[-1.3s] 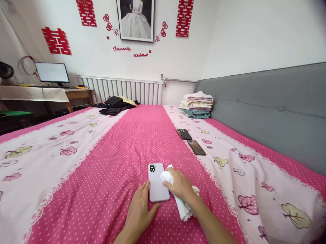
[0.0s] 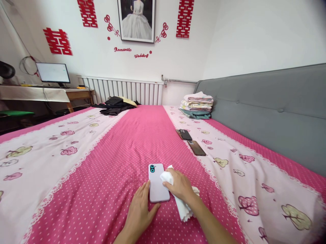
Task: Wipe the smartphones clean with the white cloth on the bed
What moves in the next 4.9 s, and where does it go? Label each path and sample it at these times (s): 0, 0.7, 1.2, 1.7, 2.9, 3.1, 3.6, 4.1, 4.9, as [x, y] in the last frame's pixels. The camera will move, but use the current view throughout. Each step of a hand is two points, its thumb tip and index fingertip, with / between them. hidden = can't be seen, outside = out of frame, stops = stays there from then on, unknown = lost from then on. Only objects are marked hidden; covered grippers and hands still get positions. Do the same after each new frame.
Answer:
white cloth: [179, 193] [179, 193] [180, 193] [180, 192] [181, 192] [181, 192] [183, 195] [186, 198] [176, 189]
right hand: [166, 183]/[166, 172] [166, 183]/[166, 172] [167, 183]/[168, 172] [167, 182]/[169, 171] [167, 182]/[169, 171] [167, 182]/[169, 171] [170, 192]/[169, 185] [172, 195]/[169, 185] [165, 186]/[170, 173]

